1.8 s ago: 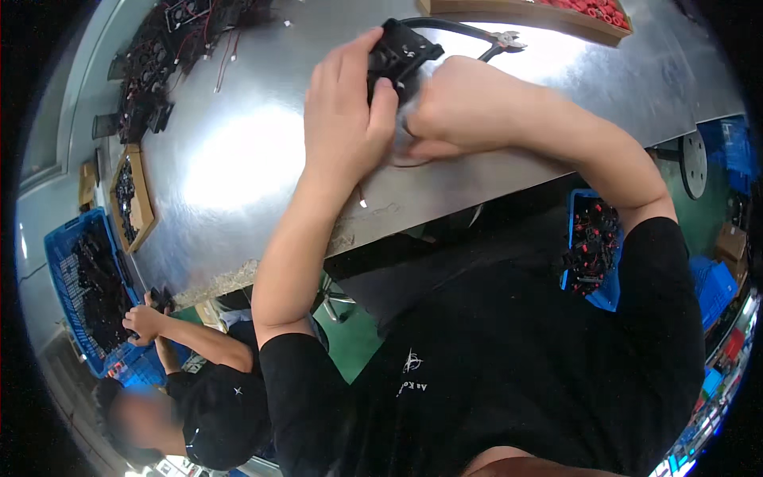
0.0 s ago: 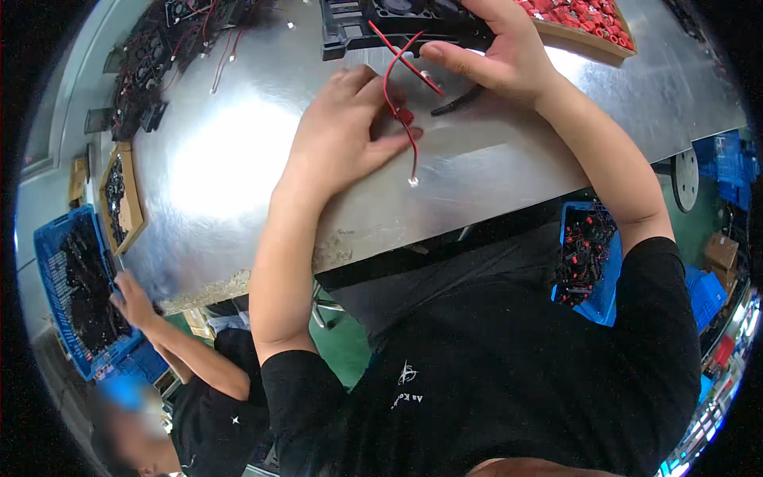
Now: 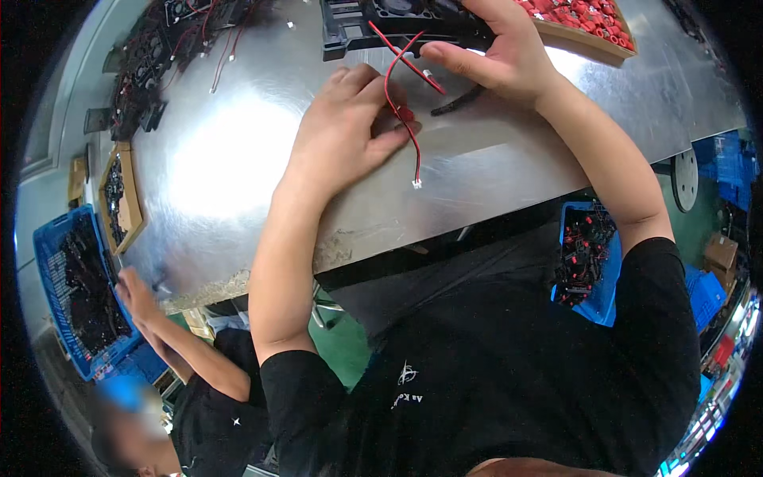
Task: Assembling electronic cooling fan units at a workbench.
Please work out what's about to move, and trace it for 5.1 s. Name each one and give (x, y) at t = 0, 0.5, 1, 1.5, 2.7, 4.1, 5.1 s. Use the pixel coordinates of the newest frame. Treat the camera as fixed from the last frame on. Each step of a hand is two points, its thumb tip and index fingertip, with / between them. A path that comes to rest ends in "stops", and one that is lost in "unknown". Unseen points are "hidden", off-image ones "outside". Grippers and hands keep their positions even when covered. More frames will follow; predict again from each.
black fan housing with red wires: (408, 24) (402, 26) (406, 36) (406, 36) (405, 36) (410, 58) (414, 71)
small red plastic switch piece: (404, 114) (350, 88) (366, 93) (367, 94) (381, 95) hidden (380, 92)
left hand: (402, 126)/(387, 93) (357, 95)/(348, 75) (366, 108)/(353, 78) (363, 112)/(354, 89) (378, 106)/(369, 83) (381, 94)/(327, 36) (354, 78)/(332, 42)
right hand: (427, 58)/outside (421, 56)/outside (425, 70)/outside (434, 70)/outside (428, 63)/outside (439, 89)/(413, 34) (442, 88)/(421, 55)

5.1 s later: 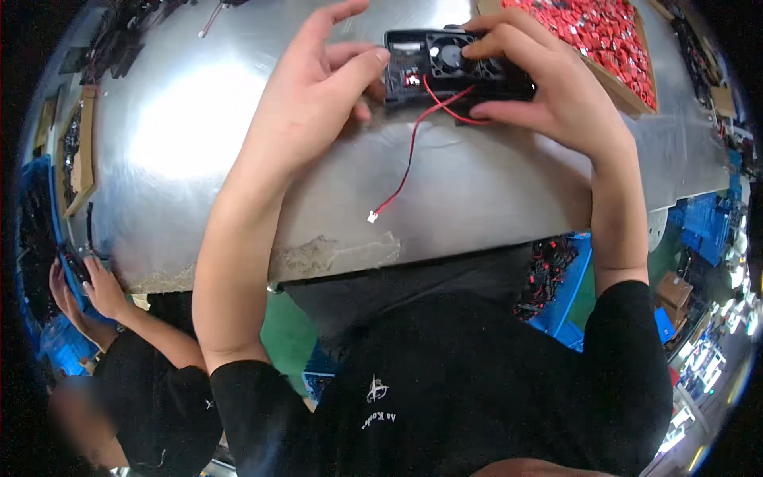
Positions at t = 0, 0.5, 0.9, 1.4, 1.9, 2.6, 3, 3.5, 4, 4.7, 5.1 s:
black fan housing with red wires: (459, 67) (461, 86) (460, 88) (445, 79) (431, 83) (392, 57) (393, 75) (396, 76) (393, 77) (412, 92) (411, 89)
small red plastic switch piece: (411, 79) (425, 110) (422, 109) (416, 76) (407, 39) (412, 33) (427, 56) (423, 60) (420, 61) (445, 78) (440, 76)
left hand: (387, 53)/(367, 3) (411, 78)/(406, 35) (408, 77)/(405, 33) (436, 97)/(444, 47) (415, 70)/(394, 60) (377, 92)/(388, 47) (384, 56)/(397, 28) (402, 76)/(387, 51) (416, 116)/(395, 28) (441, 127)/(421, 49) (439, 126)/(417, 45)
right hand: (483, 95)/(476, 53) (499, 128)/(489, 76) (496, 125)/(486, 78) (452, 119)/(460, 61) (439, 119)/(451, 62) (443, 73)/(438, 2) (440, 103)/(432, 27) (440, 110)/(429, 34) (436, 109)/(431, 31) (495, 3)/outside outside

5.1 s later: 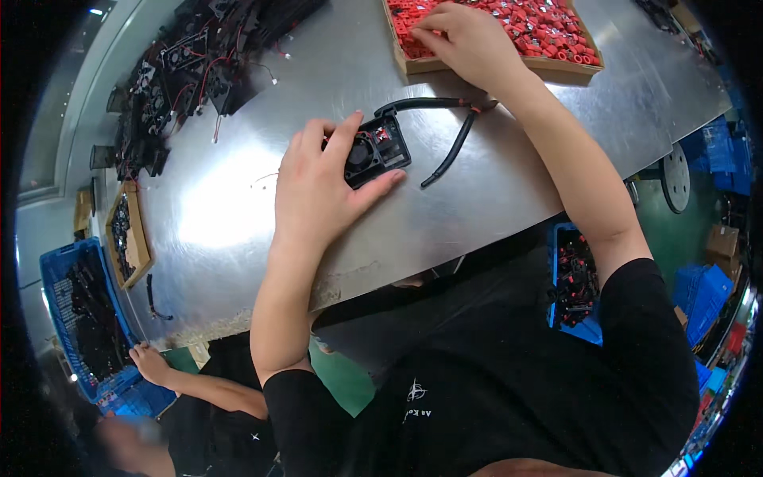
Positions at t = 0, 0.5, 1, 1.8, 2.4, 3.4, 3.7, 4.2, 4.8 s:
black fan housing with red wires: (364, 153) (360, 155) (360, 155) (353, 154) (359, 152) (349, 145) (343, 148) (396, 142) (403, 143)
black-handled cutting pliers: (459, 117) (459, 117) (459, 117) (459, 117) (459, 117) (459, 117) (459, 117) (462, 32) (443, 90)
small red plastic clip: hidden (387, 96) (380, 108) (367, 129) (371, 133) (358, 127) (358, 128) (413, 125) (417, 125)
left hand: (394, 173)/(357, 118) (390, 177)/(355, 120) (391, 176)/(356, 119) (385, 170)/(347, 121) (384, 168)/(348, 119) (370, 163)/(336, 118) (367, 162)/(333, 118) (423, 165)/(384, 120) (420, 162)/(388, 119)
right hand: (417, 35)/(429, 34) (394, 93)/(404, 82) (387, 88)/(390, 72) (389, 127)/(378, 122) (400, 137)/(378, 127) (409, 142)/(363, 124) (446, 157)/(371, 92) outside outside/(377, 80)

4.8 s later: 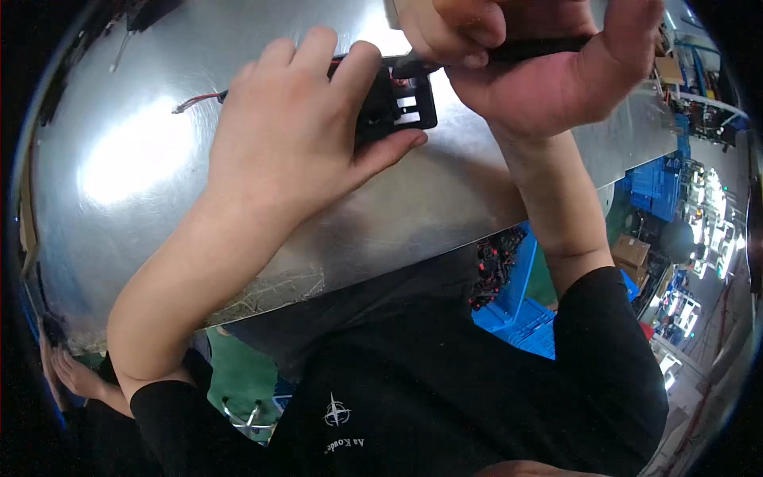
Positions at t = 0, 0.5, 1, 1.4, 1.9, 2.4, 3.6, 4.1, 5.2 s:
black-handled cutting pliers: (507, 51) (510, 59) (479, 65) (469, 48) (468, 41) (453, 44) (443, 45) (506, 28) (525, 26)
small red plastic clip: (402, 81) (394, 78) (392, 68) (393, 68) (392, 69) (391, 68) (405, 70) (406, 75) (401, 85)
left hand: (388, 132)/(364, 63) (384, 130)/(366, 60) (395, 121)/(374, 45) (391, 118)/(359, 39) (385, 119)/(357, 43) (378, 116)/(357, 41) (396, 114)/(374, 46) (392, 129)/(362, 49) (378, 140)/(376, 55)

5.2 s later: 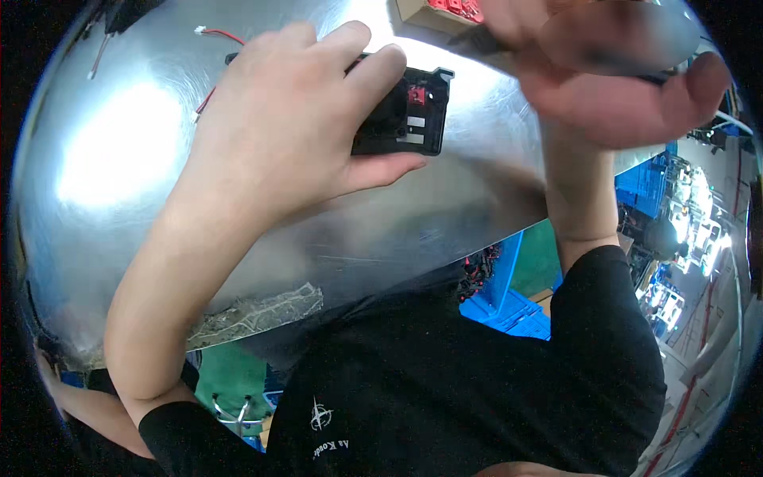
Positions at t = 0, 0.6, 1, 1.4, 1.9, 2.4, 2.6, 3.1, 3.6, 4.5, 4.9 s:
black fan housing with red wires: (384, 114) (393, 112) (396, 112) (396, 100) (391, 91) (390, 89) (392, 90) (391, 91) (381, 126) (356, 143) (359, 133)
black-handled cutting pliers: (560, 54) (544, 73) (543, 78) (526, 42) (529, 45) (531, 53) (535, 56) (565, 67) (535, 72) (527, 109) (494, 148)
small red plastic clip: (416, 95) (429, 92) (432, 93) (430, 86) (426, 76) (426, 80) (430, 80) (430, 90) (415, 129) (395, 123) (392, 114)
left hand: (386, 152)/(392, 61) (394, 147)/(400, 57) (407, 153)/(395, 62) (420, 143)/(344, 64) (413, 135)/(333, 64) (415, 140)/(334, 68) (414, 141)/(337, 70) (396, 140)/(342, 58) (384, 177)/(335, 81) (375, 196)/(281, 132) (387, 184)/(294, 126)

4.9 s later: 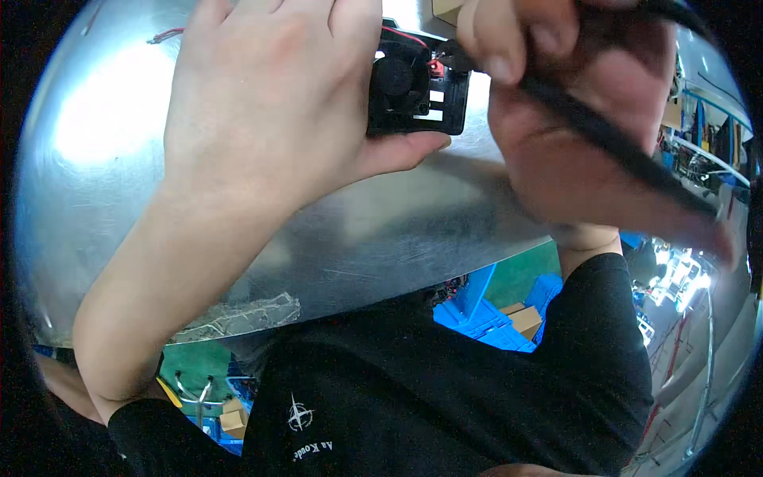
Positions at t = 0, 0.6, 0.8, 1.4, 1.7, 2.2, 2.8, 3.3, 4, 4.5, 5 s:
black fan housing with red wires: (398, 81) (459, 47) (429, 53) (438, 59) (429, 39) (439, 46) (432, 34) (434, 34) (429, 31) (439, 48) (447, 50)
black-handled cutting pliers: (560, 103) (634, 73) (603, 67) (606, 61) (577, 16) (587, 33) (621, 38) (615, 39) outside (613, 45) (601, 31)
small red plastic clip: (436, 69) (491, 40) (466, 41) (472, 54) (460, 32) (473, 42) (467, 38) (467, 46) (465, 47) (474, 42) (484, 42)
left hand: (413, 143)/(333, 58) (452, 101)/(393, 16) (428, 102)/(381, 17) (448, 115)/(380, 31) (440, 95)/(367, 13) (461, 103)/(387, 18) (430, 92)/outside (420, 89)/outside (406, 86)/outside (438, 110)/outside (423, 112)/outside

